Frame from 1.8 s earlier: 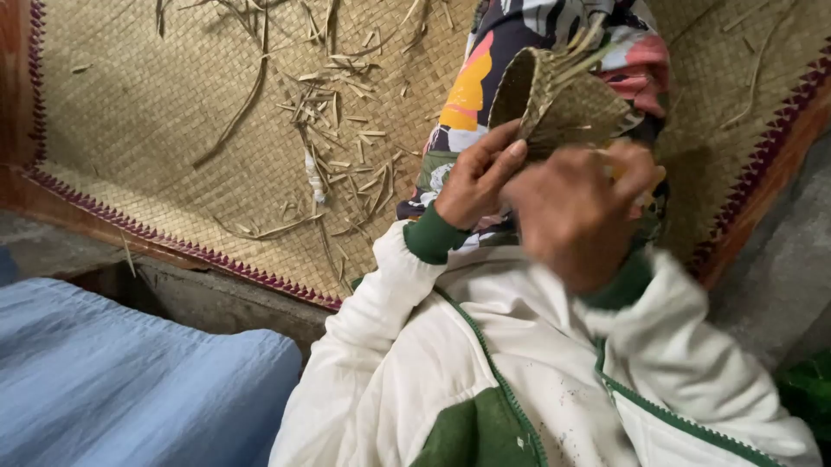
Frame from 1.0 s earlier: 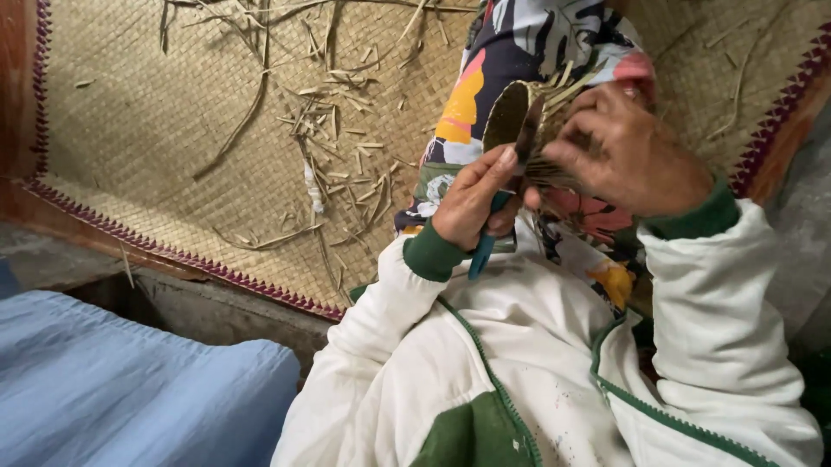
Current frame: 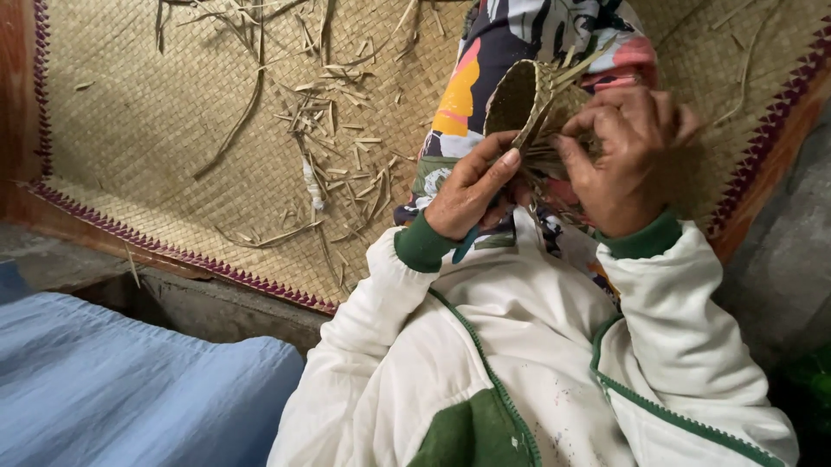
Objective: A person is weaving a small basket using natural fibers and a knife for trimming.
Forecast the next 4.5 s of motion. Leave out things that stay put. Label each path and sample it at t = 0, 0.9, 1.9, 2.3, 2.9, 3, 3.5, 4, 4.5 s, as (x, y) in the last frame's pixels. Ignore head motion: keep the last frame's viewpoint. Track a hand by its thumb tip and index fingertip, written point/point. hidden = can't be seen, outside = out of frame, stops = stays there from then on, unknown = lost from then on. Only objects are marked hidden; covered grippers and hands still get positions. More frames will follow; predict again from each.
knife with teal handle: (501, 182) (504, 176) (506, 159) (502, 175) (500, 177) (493, 177) (500, 180) (502, 183) (520, 151)
left hand: (510, 156)/(531, 141) (509, 164)/(529, 142) (511, 154)/(526, 135) (505, 155)/(531, 143) (502, 159)/(522, 130) (495, 160)/(516, 121) (506, 166)/(530, 145) (509, 172)/(529, 147) (516, 152)/(532, 131)
right hand: (563, 137)/(575, 133) (537, 143)/(563, 142) (450, 223)/(451, 216) (582, 104)/(590, 102) (558, 142)/(562, 136) (556, 142)/(558, 138) (555, 148)/(556, 145) (560, 146)/(556, 143) (447, 226)/(442, 189)

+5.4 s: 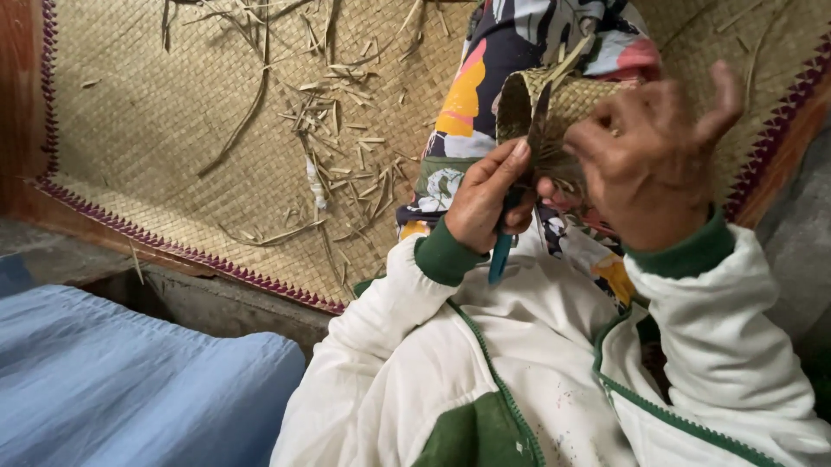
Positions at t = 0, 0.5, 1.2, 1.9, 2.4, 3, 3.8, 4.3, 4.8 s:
small woven basket: (558, 115) (562, 112) (561, 115) (562, 110) (572, 110) (552, 110) (587, 106) (581, 114) (575, 117)
knife with teal handle: (521, 179) (517, 191) (517, 194) (523, 180) (523, 180) (524, 181) (516, 163) (538, 182) (544, 177)
left hand: (516, 149)/(540, 144) (520, 166)/(536, 129) (527, 171)/(544, 144) (526, 159)/(537, 136) (497, 139)/(496, 121) (522, 159)/(545, 138) (508, 170)/(536, 138) (550, 177)/(571, 144) (550, 174)/(567, 151)
right hand: (583, 133)/(579, 136) (570, 141)/(576, 141) (574, 141)/(575, 144) (565, 149)/(557, 160) (424, 224)/(411, 143) (574, 143)/(584, 141) (607, 146)/(608, 143) stops

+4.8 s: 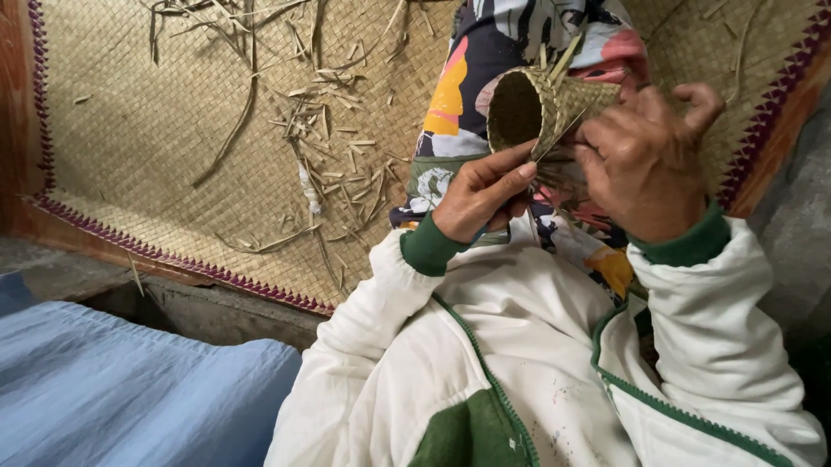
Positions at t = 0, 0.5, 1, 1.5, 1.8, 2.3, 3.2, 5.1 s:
small woven basket: (548, 113) (549, 101) (544, 104) (545, 100) (546, 99) (544, 100) (538, 99) (555, 82)
knife with teal handle: (522, 174) (499, 200) (515, 153) (509, 163) (510, 166) (513, 163) (512, 152) (522, 117)
left hand: (527, 171)/(543, 147) (520, 154)/(540, 133) (505, 147)/(530, 130) (509, 157)/(532, 129) (511, 167)/(528, 130) (515, 166)/(527, 137) (502, 151)/(525, 127) (507, 128)/(520, 107)
right hand: (581, 137)/(582, 141) (524, 150)/(527, 150) (586, 102)/(595, 106) (571, 135)/(566, 134) (571, 133)/(573, 131) (571, 125)/(569, 125) (555, 89)/(557, 86) (399, 199)/(371, 162)

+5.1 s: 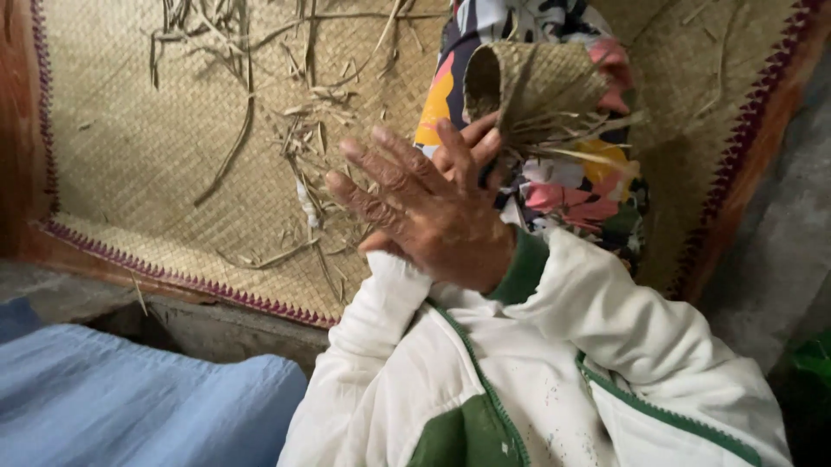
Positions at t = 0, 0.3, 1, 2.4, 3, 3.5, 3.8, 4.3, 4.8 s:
small woven basket: (534, 88) (522, 106) (520, 95) (512, 80) (520, 87) (526, 120) (518, 117) (503, 108) (500, 109)
knife with teal handle: (504, 123) (493, 158) (495, 163) (482, 145) (493, 157) (511, 181) (507, 179) (498, 161) (478, 129)
left hand: (490, 134)/(501, 114) (480, 148)/(500, 136) (493, 167)/(504, 128) (480, 148)/(503, 126) (490, 153)/(504, 107) (507, 182)/(529, 149) (505, 179)/(522, 150) (493, 162)/(506, 135) (434, 172)/(459, 144)
right hand: (388, 207)/(359, 172) (562, 81)/(572, 94) (554, 121)/(551, 129) (502, 154)/(488, 125) (560, 116)/(554, 121) (582, 143)/(588, 146) (570, 137)/(584, 148) (528, 133)/(529, 138) (397, 235)/(364, 206)

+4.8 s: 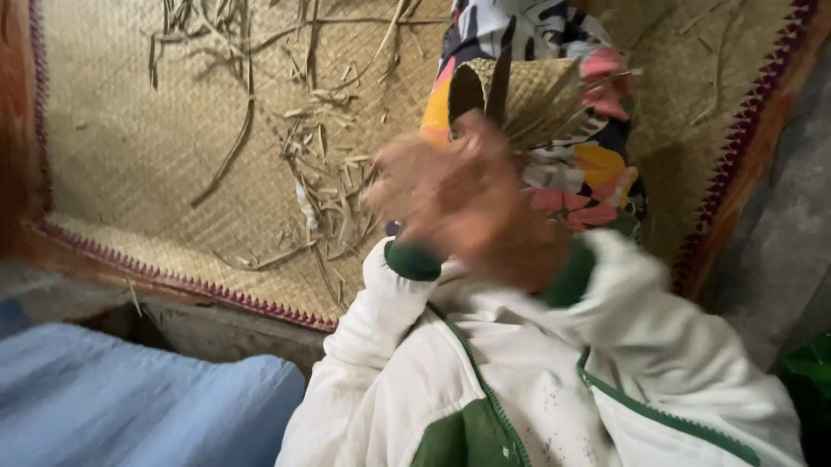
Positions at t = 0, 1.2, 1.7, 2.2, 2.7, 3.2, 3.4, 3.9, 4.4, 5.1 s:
small woven basket: (517, 100) (539, 132) (539, 128) (543, 126) (546, 121) (545, 119) (544, 120) (542, 111) (526, 121) (546, 111)
knife with teal handle: (493, 119) (510, 186) (504, 165) (514, 166) (518, 171) (518, 175) (517, 175) (509, 170) (501, 165) (515, 177)
left hand: (446, 161)/(473, 134) (513, 179)/(528, 147) (503, 162)/(518, 137) (508, 164)/(532, 145) (519, 170)/(538, 134) (523, 175)/(537, 144) (522, 175)/(536, 146) (514, 165)/(521, 141) (496, 155)/(517, 141) (512, 175)/(529, 132)
right hand: (407, 223)/(376, 191) (567, 149)/(568, 139) (549, 184)/(543, 198) (610, 72)/(623, 85) (574, 151)/(582, 149) (589, 146)/(578, 133) (591, 145)/(577, 135) (527, 172)/(517, 172) (542, 124)/(540, 113) (575, 141)/(585, 135)

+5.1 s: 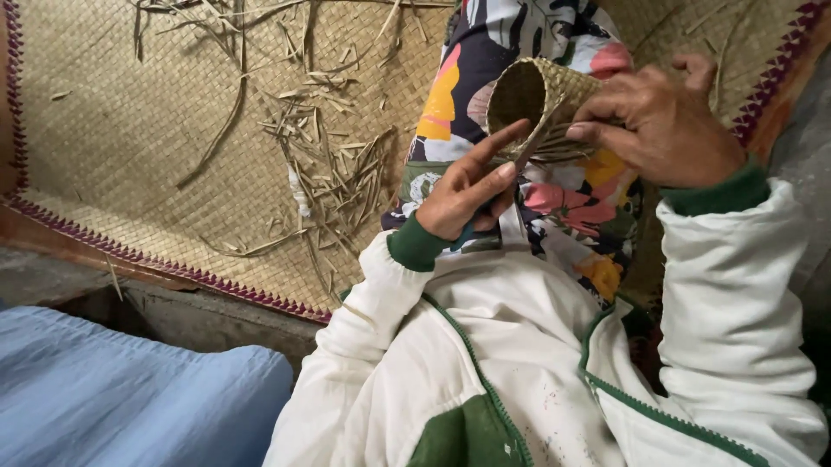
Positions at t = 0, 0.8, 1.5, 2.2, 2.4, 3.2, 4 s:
small woven basket: (543, 104) (532, 101) (532, 108) (523, 110) (529, 107) (530, 109) (542, 89)
knife with teal handle: (512, 171) (511, 163) (506, 149) (500, 160) (505, 165) (513, 164) (473, 217)
left hand: (509, 170)/(525, 125) (513, 161)/(522, 135) (496, 146)/(515, 128) (498, 155)/(520, 131) (507, 166)/(520, 124) (513, 164)/(524, 139) (490, 146)/(504, 145)
right hand: (572, 134)/(582, 128) (564, 126)/(558, 137) (553, 100)/(562, 92) (555, 137)/(562, 128) (567, 128)/(559, 120) (558, 132)/(550, 144) (468, 161)/(475, 166)

